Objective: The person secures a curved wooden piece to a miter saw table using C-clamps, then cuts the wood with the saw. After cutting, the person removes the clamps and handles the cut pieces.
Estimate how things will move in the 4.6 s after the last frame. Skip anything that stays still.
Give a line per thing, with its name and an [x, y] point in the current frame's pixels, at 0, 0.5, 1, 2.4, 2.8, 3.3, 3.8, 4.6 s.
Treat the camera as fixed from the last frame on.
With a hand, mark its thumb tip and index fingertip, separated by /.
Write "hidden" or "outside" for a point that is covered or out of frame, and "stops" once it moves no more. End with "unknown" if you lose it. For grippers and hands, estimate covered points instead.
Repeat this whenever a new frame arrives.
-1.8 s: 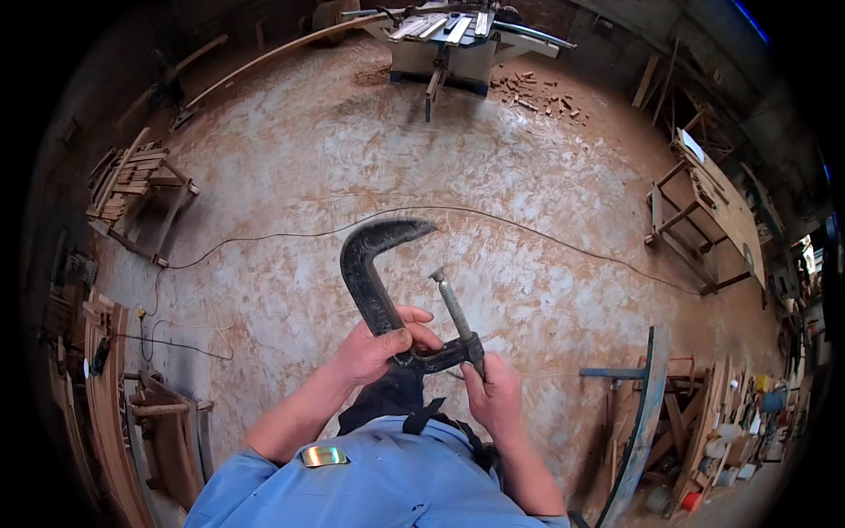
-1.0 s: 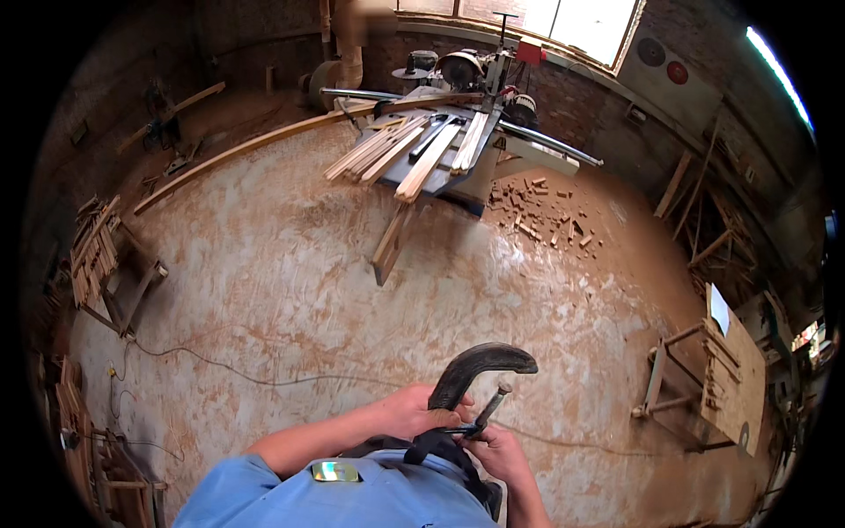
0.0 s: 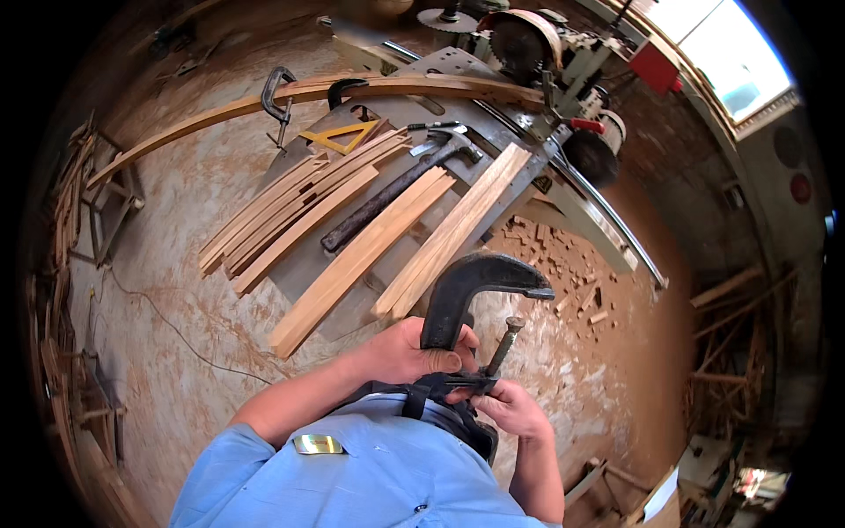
large black C-clamp: [456, 293] [543, 234] [554, 208] [533, 192] [524, 183] [492, 129] [386, 81] [380, 69]
pale notched wooden boards: [456, 231] [456, 231] [433, 253] [429, 247] stops
black marker pen: [434, 125] [434, 125] [434, 125] [434, 125] [433, 132] [446, 127] [421, 136] [421, 136]
small steel ruler: [437, 140] [437, 140] [437, 140] [437, 140] [437, 140] [450, 129] [421, 148] [421, 148]
left hand: [460, 366]/[475, 346] [554, 259]/[531, 224] [428, 286]/[404, 257] [430, 182]/[419, 181] [424, 144]/[420, 140] [448, 126]/[443, 132] [386, 77]/[393, 87] [378, 63]/[388, 72]
right hand: [470, 401]/[458, 395] [574, 289]/[565, 283] [582, 243]/[578, 243] [562, 229]/[557, 230] [557, 219]/[552, 220] [527, 152]/[523, 164] [438, 111]/[429, 122] [427, 101]/[425, 110]

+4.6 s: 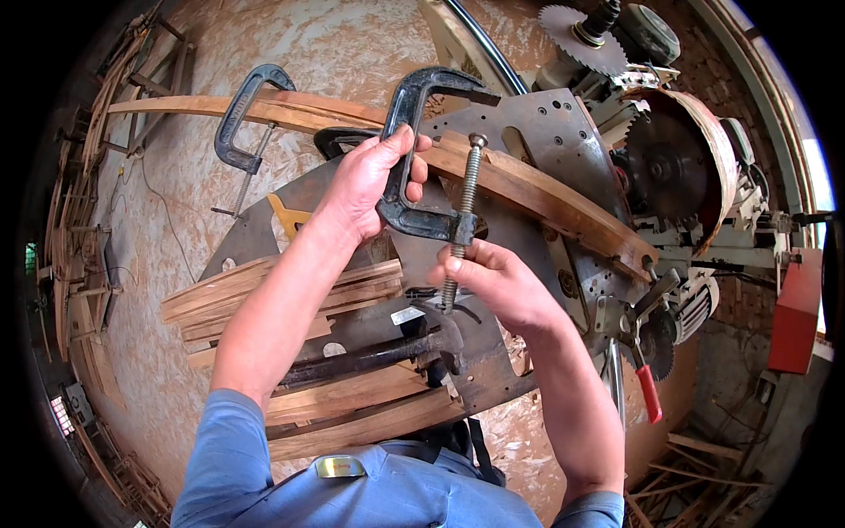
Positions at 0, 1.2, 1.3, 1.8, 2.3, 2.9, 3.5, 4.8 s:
large black C-clamp: [401, 145] [410, 159] [408, 158] [411, 150] [414, 152] [411, 155] [414, 143] [365, 137]
black marker pen: [425, 292] [425, 292] [425, 292] [425, 292] [425, 292] [425, 292] [425, 292] [443, 304]
left hand: [405, 124]/[424, 143] [416, 143]/[424, 159] [415, 141]/[421, 157] [422, 132]/[428, 151] [420, 132]/[433, 153] [420, 139]/[425, 155] [425, 119]/[434, 137] [372, 115]/[386, 129]
right hand: [450, 261]/[442, 269] [431, 272]/[438, 282] [429, 263]/[427, 277] [434, 266]/[427, 276] [429, 278]/[426, 282] [438, 258]/[427, 270] [430, 260]/[439, 274] [468, 311]/[469, 312]

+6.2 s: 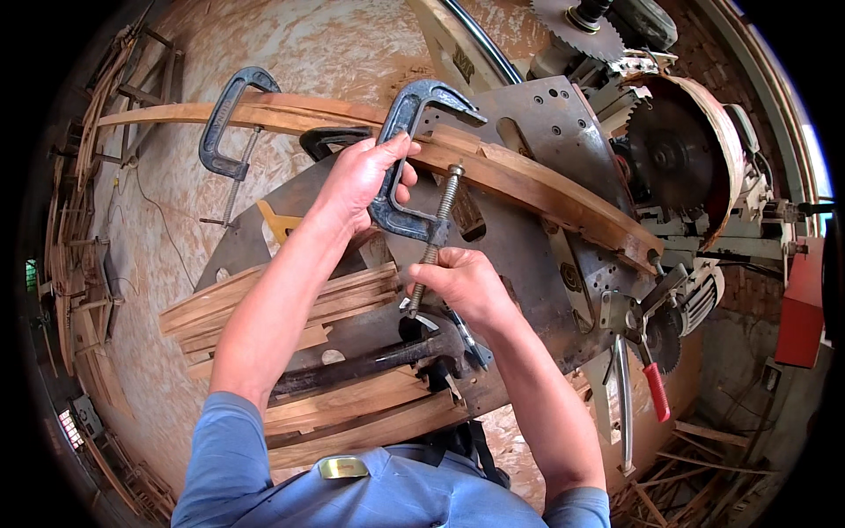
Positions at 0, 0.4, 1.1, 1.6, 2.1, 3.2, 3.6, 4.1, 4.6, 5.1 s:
large black C-clamp: [395, 152] [396, 147] [389, 150] [384, 158] [394, 155] [399, 155] [401, 151] [410, 148] stops
left hand: [403, 133]/[414, 150] [402, 127]/[415, 143] [389, 129]/[409, 145] [387, 140]/[404, 157] [400, 134]/[411, 152] [409, 135]/[415, 152] [413, 131]/[418, 148] [422, 137]/[419, 157] [422, 144]/[417, 163] [423, 146]/[417, 165]
right hand: [415, 269]/[414, 277] [421, 272]/[420, 281] [422, 283]/[421, 298] [431, 279]/[411, 282] [424, 273]/[417, 289] [414, 267]/[414, 278] [417, 271]/[417, 282] [412, 266]/[420, 277] [413, 284]/[432, 288] [446, 319]/[447, 321]

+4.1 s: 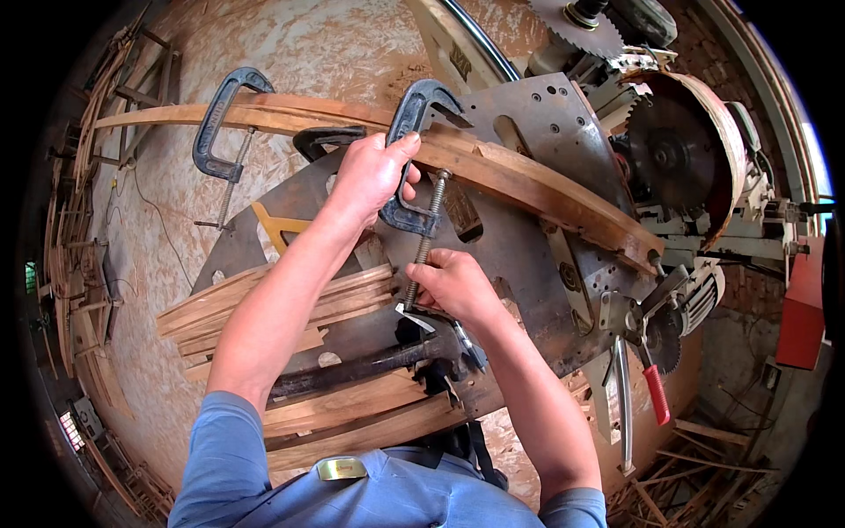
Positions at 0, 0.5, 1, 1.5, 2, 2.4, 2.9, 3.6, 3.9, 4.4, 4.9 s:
bunch of thin wooden strips: [319, 302] [319, 302] [319, 302] [319, 302] [319, 302] [319, 302] [227, 311] stops
right hand: [408, 267]/[417, 279] [409, 285]/[429, 290] [443, 320]/[444, 322] [446, 320]/[444, 315] [447, 323]/[444, 319] [431, 316]/[443, 299] [362, 299]/[355, 272] [434, 315]/[444, 316] [443, 318]/[443, 320] [440, 317]/[438, 317] [441, 317]/[435, 310]

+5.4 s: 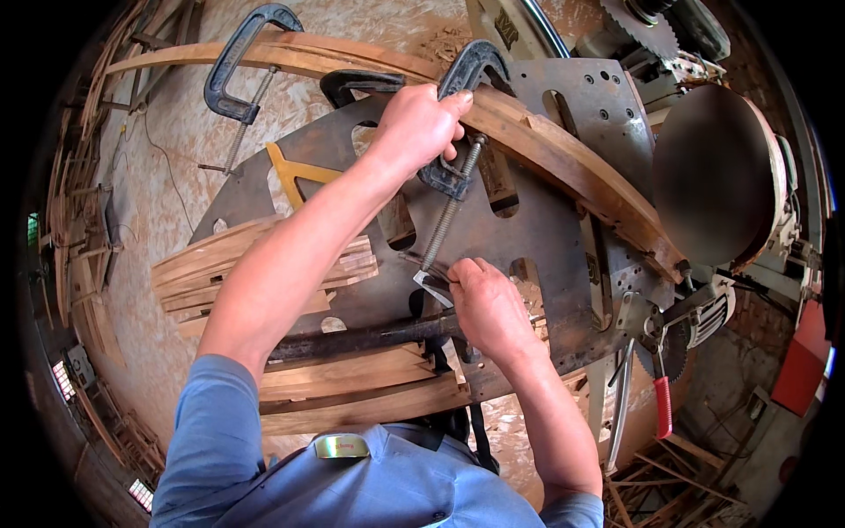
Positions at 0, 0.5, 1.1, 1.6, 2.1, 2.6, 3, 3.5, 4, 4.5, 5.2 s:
left hand: [470, 97]/[458, 120] [473, 97]/[462, 119] [471, 100]/[459, 120] [472, 90]/[461, 110] [473, 94]/[462, 124] [476, 97]/[464, 118] [476, 94]/[466, 116] [474, 102]/[462, 124] [475, 108]/[456, 124] [482, 111]/[473, 113] [481, 118]/[476, 122]
right hand: [458, 284]/[456, 277] [429, 276]/[423, 263] [402, 273]/[400, 267] [418, 277]/[414, 269] [431, 289]/[439, 277] [450, 291]/[450, 279] [452, 290]/[453, 286] [460, 295]/[452, 282] [402, 266]/[403, 263] [400, 266]/[400, 266] [426, 277]/[428, 270]

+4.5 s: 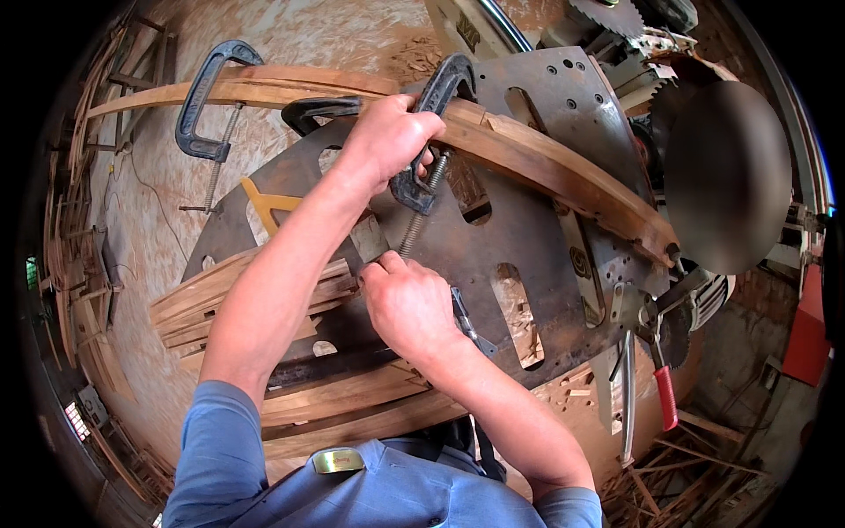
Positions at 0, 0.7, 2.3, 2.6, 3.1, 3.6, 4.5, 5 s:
left hand: [441, 121]/[434, 125] [441, 129]/[438, 133] [448, 117]/[440, 125] [438, 116]/[433, 121] [440, 107]/[432, 117] stops
right hand: [380, 286]/[380, 286] [406, 294]/[408, 287] [532, 188]/[561, 142] [532, 186]/[561, 142] [531, 186]/[562, 141] [533, 179]/[565, 140] [427, 289]/[417, 285] [399, 291]/[399, 287]

